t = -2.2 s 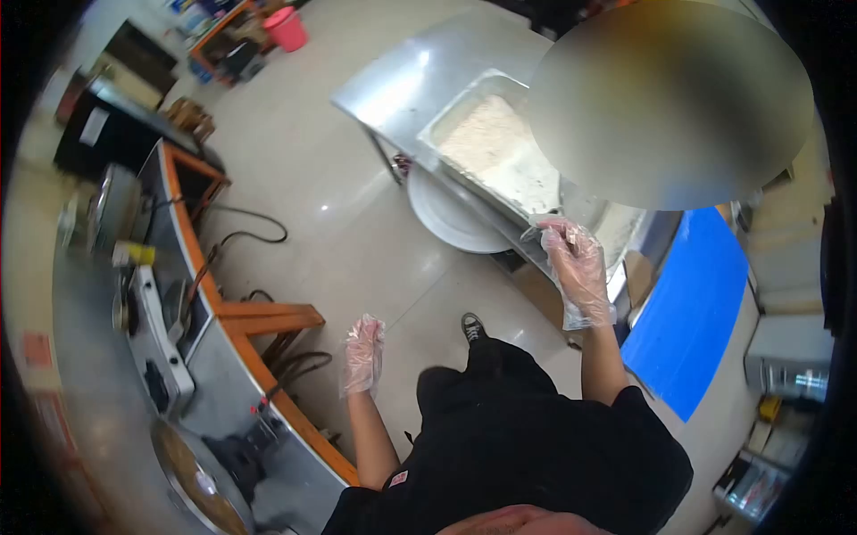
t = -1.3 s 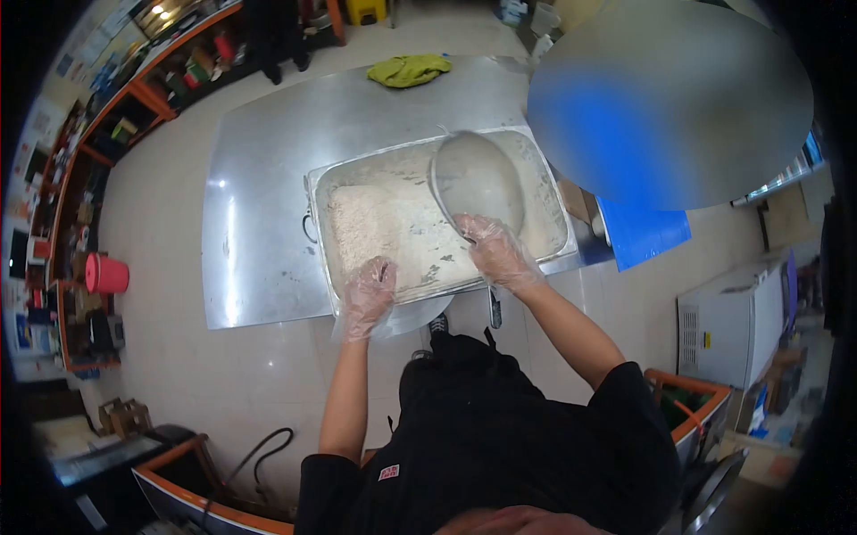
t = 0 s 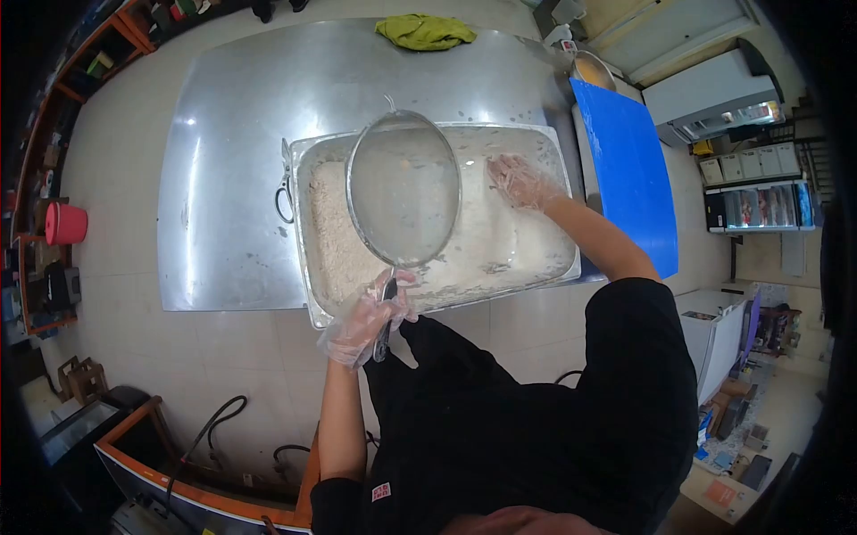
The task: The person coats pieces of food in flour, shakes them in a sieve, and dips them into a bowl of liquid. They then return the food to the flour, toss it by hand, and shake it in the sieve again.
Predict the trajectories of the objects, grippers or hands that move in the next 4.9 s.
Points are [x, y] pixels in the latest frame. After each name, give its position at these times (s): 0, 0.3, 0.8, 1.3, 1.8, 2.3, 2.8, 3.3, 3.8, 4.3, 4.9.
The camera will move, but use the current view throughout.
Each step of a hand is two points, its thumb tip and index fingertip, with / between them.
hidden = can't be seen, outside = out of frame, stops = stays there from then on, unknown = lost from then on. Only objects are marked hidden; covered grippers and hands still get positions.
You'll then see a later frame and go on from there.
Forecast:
round metal mesh sieve with black handle: [403, 189] [401, 190] [401, 193] [400, 198] [435, 178] [511, 176] [509, 184] stops
left hand: [404, 304]/[413, 278] [402, 307]/[409, 287] [399, 306]/[411, 290] [402, 306]/[411, 304] [440, 299]/[447, 277] [380, 279]/[381, 267] [376, 279]/[374, 265] [383, 282]/[374, 271] [374, 314]/[376, 303] [387, 270]/[384, 262] [352, 277]/[357, 274]
right hand: [507, 184]/[491, 164] [509, 182]/[505, 173] [515, 232]/[517, 231] [508, 246]/[510, 241] [486, 220]/[467, 228] [544, 215]/[545, 219] [357, 186]/[360, 169] [342, 195]/[338, 171] [354, 260]/[346, 246] [361, 250]/[356, 256] [418, 210]/[397, 216]

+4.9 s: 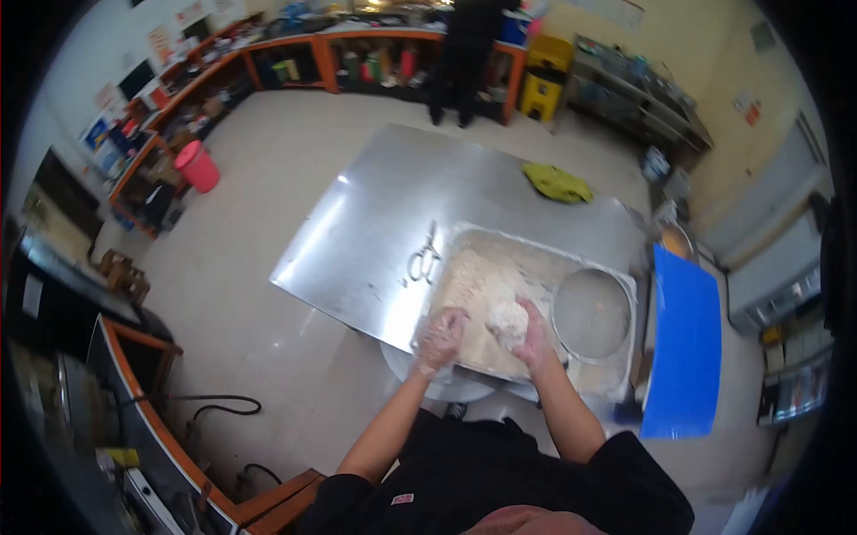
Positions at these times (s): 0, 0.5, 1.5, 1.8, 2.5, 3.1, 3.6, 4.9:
right hand: [520, 297]/[504, 298] [605, 291]/[603, 294] [472, 273]/[476, 278] [453, 271]/[460, 276] [461, 319]/[457, 308] [473, 321]/[475, 322] [472, 322]/[466, 327] [454, 326]/[449, 303]

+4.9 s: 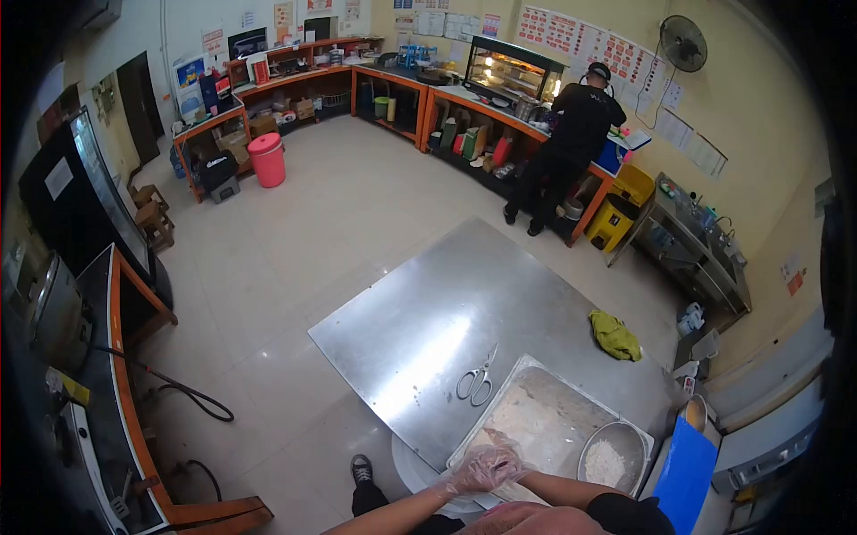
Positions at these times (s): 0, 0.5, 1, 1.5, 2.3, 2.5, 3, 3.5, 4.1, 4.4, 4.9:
left hand: [505, 469]/[507, 460] [508, 465]/[511, 464] [504, 460]/[503, 458] [511, 453]/[515, 457] [511, 454]/[514, 457] [511, 455]/[512, 458] [513, 458]/[515, 457] [510, 456]/[513, 455] [509, 455]/[512, 458] [509, 464]/[512, 460] [507, 463]/[509, 457]
right hand: [482, 453]/[485, 429] [489, 458]/[481, 454] [548, 462]/[546, 451] [630, 453]/[639, 442] [517, 406]/[528, 407] [490, 410]/[498, 405] [499, 420]/[504, 408] [508, 444]/[515, 440] [491, 457]/[482, 461] [500, 452]/[510, 432] [471, 469]/[465, 453]

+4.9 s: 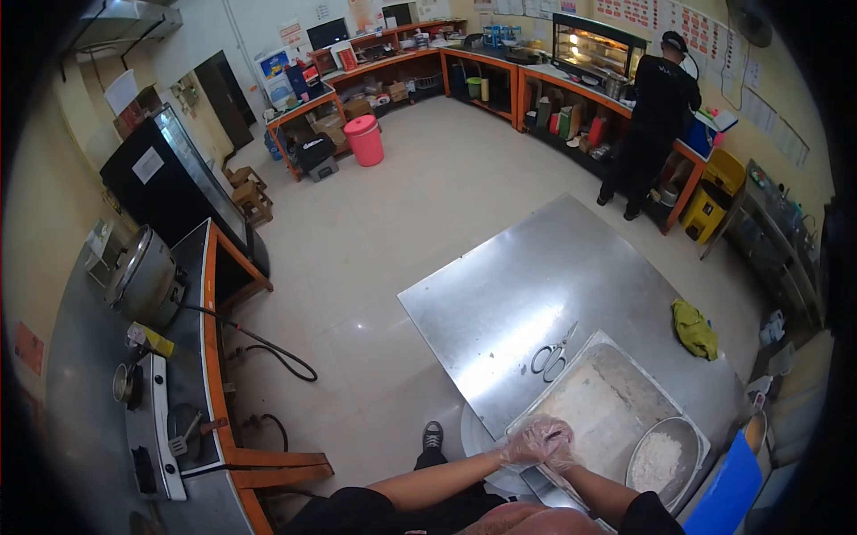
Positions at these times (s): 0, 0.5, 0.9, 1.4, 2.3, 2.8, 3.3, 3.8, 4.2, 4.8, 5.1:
left hand: [561, 441]/[565, 436] [562, 436]/[564, 435] [567, 423]/[566, 427] [562, 439]/[564, 444] [559, 441]/[563, 442] [562, 446]/[562, 447] [560, 449]/[561, 450] [567, 443]/[564, 444] [565, 446]/[571, 426] [563, 452]/[562, 453] [557, 451]/[560, 450]
right hand: [529, 446]/[527, 429] [552, 438]/[548, 431] [609, 439]/[595, 434] [678, 452]/[686, 446] [559, 404]/[567, 393] [570, 434]/[574, 429] [581, 472]/[587, 461] [541, 452]/[539, 444] [562, 426]/[560, 415] [560, 458]/[557, 449] [545, 466]/[543, 458]

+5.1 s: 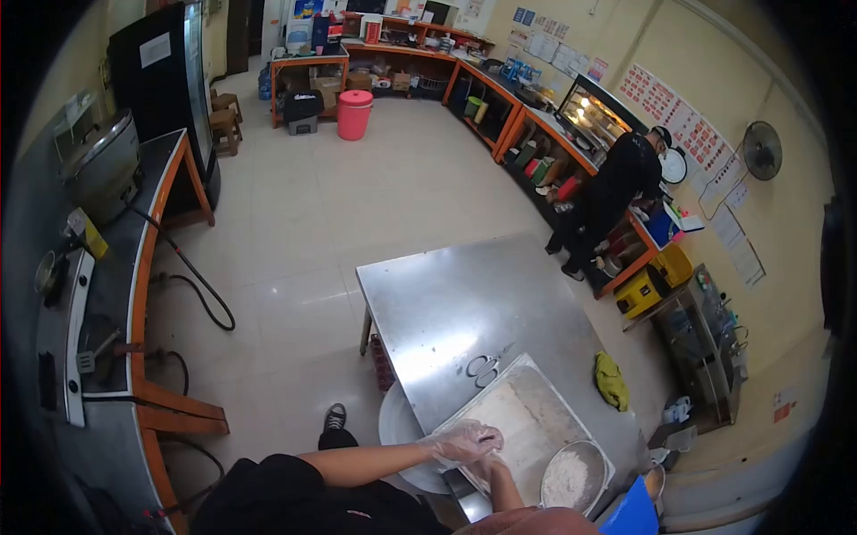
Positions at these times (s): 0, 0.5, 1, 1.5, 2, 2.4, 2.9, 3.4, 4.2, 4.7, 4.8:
right hand: [465, 465]/[462, 458] [452, 443]/[460, 429] [465, 439]/[463, 434] [580, 469]/[574, 467] [530, 429]/[535, 423] [467, 447]/[469, 430] [461, 457]/[460, 453] [456, 443]/[456, 428] [479, 444]/[474, 437] [587, 461]/[593, 464] [580, 456]/[593, 456]

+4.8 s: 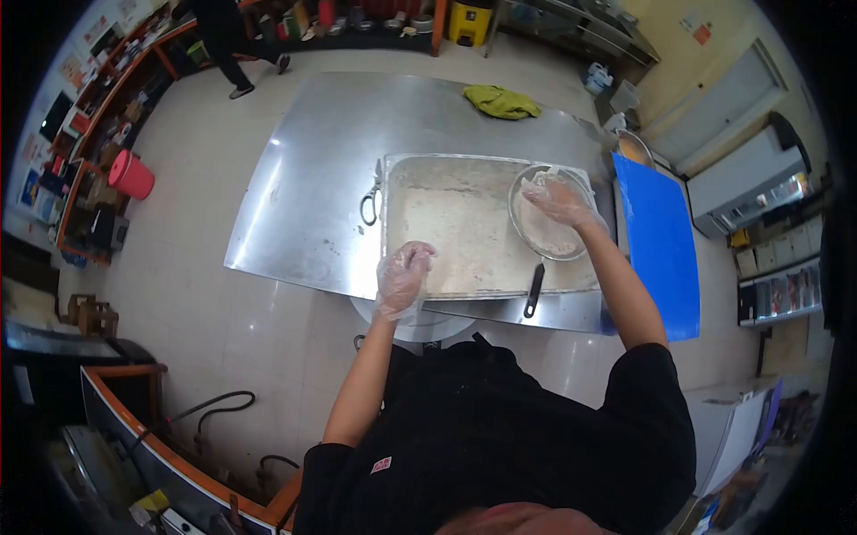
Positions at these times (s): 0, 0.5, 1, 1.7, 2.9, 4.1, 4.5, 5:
left hand: [423, 253]/[431, 256] [422, 246]/[426, 247] [463, 260]/[454, 259] [444, 260]/[450, 247] [424, 250]/[425, 254] [419, 253]/[421, 252] [421, 253]/[423, 257] [419, 252]/[419, 250]
right hand: [525, 193]/[542, 180] [420, 238]/[420, 236] [430, 193]/[441, 184] [458, 202]/[471, 193] [414, 231]/[407, 219] [415, 260]/[403, 270] [434, 289]/[439, 292] [420, 261]/[416, 253]

